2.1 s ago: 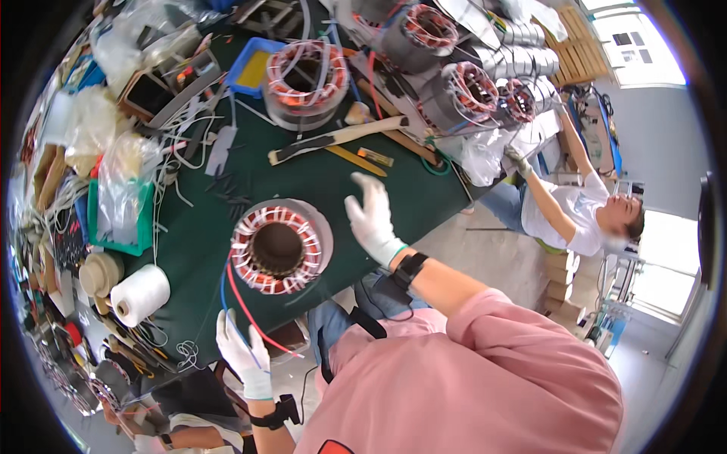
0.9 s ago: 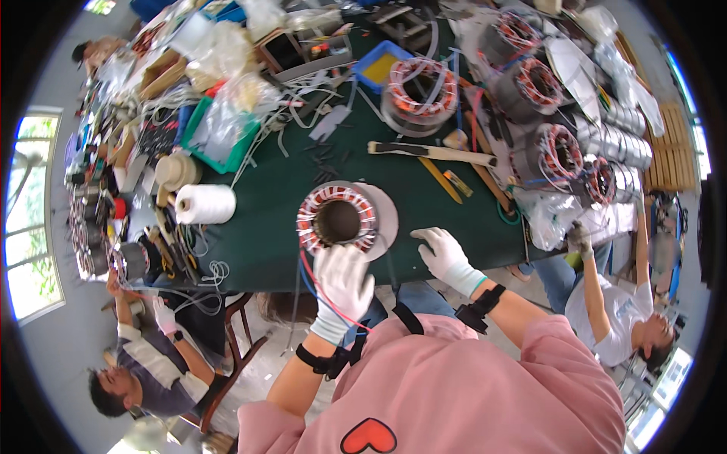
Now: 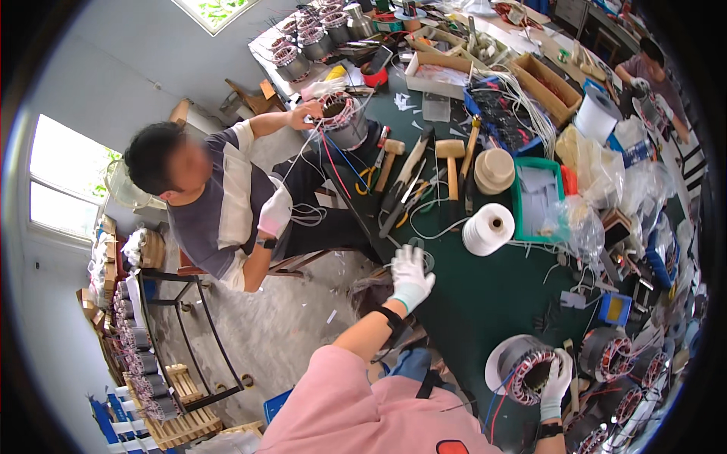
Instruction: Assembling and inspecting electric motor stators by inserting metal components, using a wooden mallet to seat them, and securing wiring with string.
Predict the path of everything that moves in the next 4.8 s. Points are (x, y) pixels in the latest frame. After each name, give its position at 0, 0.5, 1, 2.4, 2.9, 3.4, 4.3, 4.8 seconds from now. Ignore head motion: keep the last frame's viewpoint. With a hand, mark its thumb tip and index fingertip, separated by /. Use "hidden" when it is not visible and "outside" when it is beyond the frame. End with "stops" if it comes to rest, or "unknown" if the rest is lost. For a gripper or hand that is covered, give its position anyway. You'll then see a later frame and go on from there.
short flat wooden stick with dark band: hidden hidden hidden (346, 98) (348, 108) hidden hidden (367, 74)
loose white work glove with pink cuff: (323, 89) (323, 89) (323, 89) hidden (313, 92) (324, 89) (365, 84) (394, 83)
left hand: (431, 277)/(419, 249) (381, 219)/(368, 209) (365, 192)/(358, 184) (321, 77)/(319, 83) (347, 101)/(329, 101) (332, 101)/(327, 98) (304, 104)/(305, 104) (366, 96)/(369, 101)
right hand: (556, 360)/(558, 354) (558, 360)/(559, 354) (573, 232)/(568, 215) (466, 225)/(464, 218) stops

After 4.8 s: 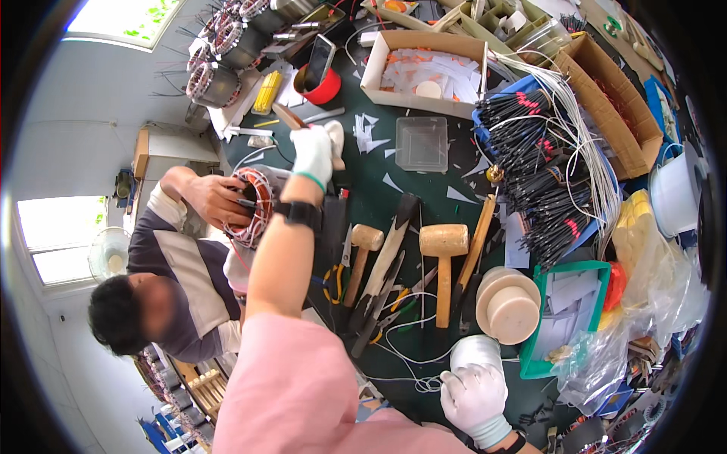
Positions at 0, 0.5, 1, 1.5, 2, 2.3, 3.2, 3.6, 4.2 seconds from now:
steel vernier caliper: (248, 132) (248, 132) (248, 132) (276, 123) (268, 104) (261, 87) outside outside (571, 441)
short flat wooden stick with dark band: (291, 118) (349, 111) (349, 111) (349, 111) (349, 111) (349, 111) hidden hidden hidden
left hand: (315, 125)/(322, 131) (261, 131)/(253, 126) (272, 124)/(264, 131) (282, 126)/(264, 131) (298, 128)/(291, 133) (268, 93)/(257, 102) unknown

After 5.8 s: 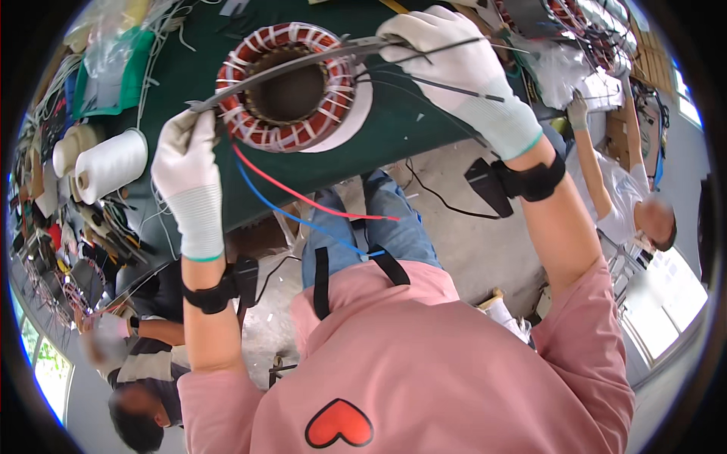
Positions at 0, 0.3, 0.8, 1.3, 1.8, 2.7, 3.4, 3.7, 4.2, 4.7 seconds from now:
steel vernier caliper: (304, 60) (293, 59) (284, 61) (285, 64) (282, 61) (264, 39) (281, 41) (398, 13) (408, 40) (416, 51)
left hand: (204, 113)/(203, 110) (202, 113)/(200, 110) (200, 111)/(196, 110) (196, 116)/(191, 110) (187, 117)/(180, 111) (177, 112)/(167, 106) (179, 106)/(169, 102) (295, 66)/(265, 10) (311, 152)/(297, 117) (335, 150)/(318, 93)
right hand: (388, 48)/(387, 34) (386, 54)/(392, 42) (385, 55)/(388, 42) (387, 62)/(393, 45) (384, 65)/(390, 47) (389, 51)/(389, 31) (393, 52)/(390, 37) (442, 46)/(413, 8) (438, 63)/(437, 43) (405, 17)/outside

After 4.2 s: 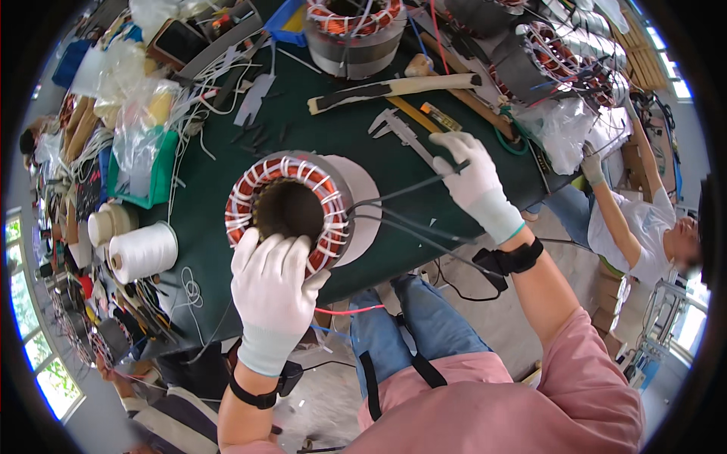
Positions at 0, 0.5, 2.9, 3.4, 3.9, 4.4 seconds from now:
copper-wound stator with red, blue and black leads: (291, 213) (296, 210) (326, 217) (321, 218) (317, 223) (323, 219)
long wooden stick wrapped in black tape: (394, 87) (385, 101) (358, 175) (533, 129) (344, 178) (430, 148)
left hand: (319, 272)/(303, 241) (341, 271)/(317, 220) (314, 197)/(289, 164) stops
right hand: (441, 160)/(438, 139) (406, 113)/(403, 88) (450, 192)/(428, 149) (477, 134)/(477, 124) (446, 183)/(415, 128) (452, 208)/(461, 169)

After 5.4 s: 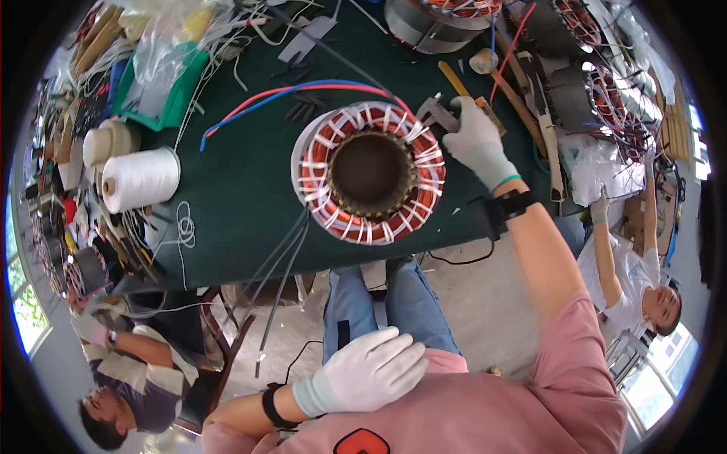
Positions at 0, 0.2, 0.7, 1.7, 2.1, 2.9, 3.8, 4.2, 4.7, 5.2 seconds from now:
steel vernier caliper: (443, 117) (506, 126) (427, 250) (375, 145) (374, 145) (376, 158) (344, 95) (404, 111) (376, 161) (375, 152)
left hand: (398, 361)/(416, 346) (411, 326)/(417, 308) (377, 278)/(367, 273) (312, 221)/(296, 216) (299, 230)/(290, 225) (295, 222)/(279, 220) (277, 173)/(270, 182) (263, 185)/(277, 185) (295, 219)/(276, 202) (285, 228)/(266, 208)
right hand: (454, 132)/(453, 112) (501, 140)/(489, 129) (510, 213)/(512, 199) (461, 88)/(454, 67) (454, 97)/(447, 81) (470, 119)/(468, 102) (460, 202)/(439, 156) (502, 156)/(501, 132) (483, 137)/(486, 122) (472, 127)/(472, 112)

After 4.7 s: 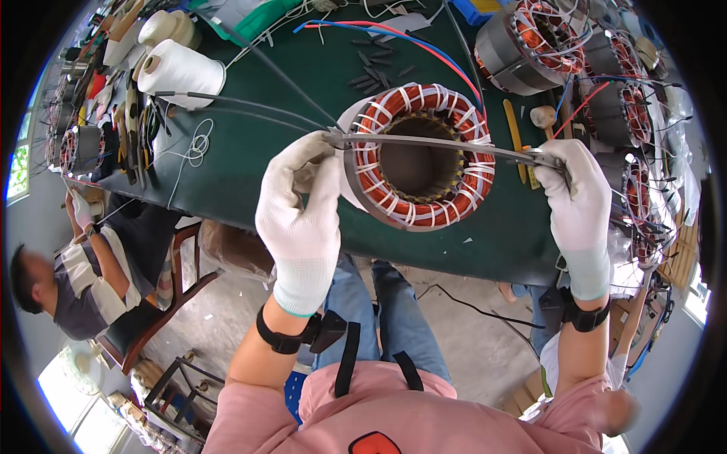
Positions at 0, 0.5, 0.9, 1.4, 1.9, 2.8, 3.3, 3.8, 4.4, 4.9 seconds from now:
steel vernier caliper: (441, 143) (441, 139) (436, 135) (436, 127) (452, 175) (444, 148) (453, 142) (457, 147) (461, 145) (456, 173)
left hand: (330, 166)/(320, 140) (314, 172)/(305, 143) (309, 177)/(297, 146) (297, 180)/(287, 145) (288, 167)/(276, 144) (331, 91)/(320, 85) (327, 91)/(304, 72) (333, 97)/(314, 76) (339, 94)/(311, 76) (335, 101)/(333, 80)
right hand: (537, 170)/(544, 157) (529, 157)/(536, 144) (509, 153)/(519, 144) (511, 148)/(523, 149) (534, 192)/(544, 178) (513, 215)/(525, 201) (511, 189)/(521, 175) (512, 190)/(523, 176) (513, 192)/(524, 176) (512, 225)/(521, 204)

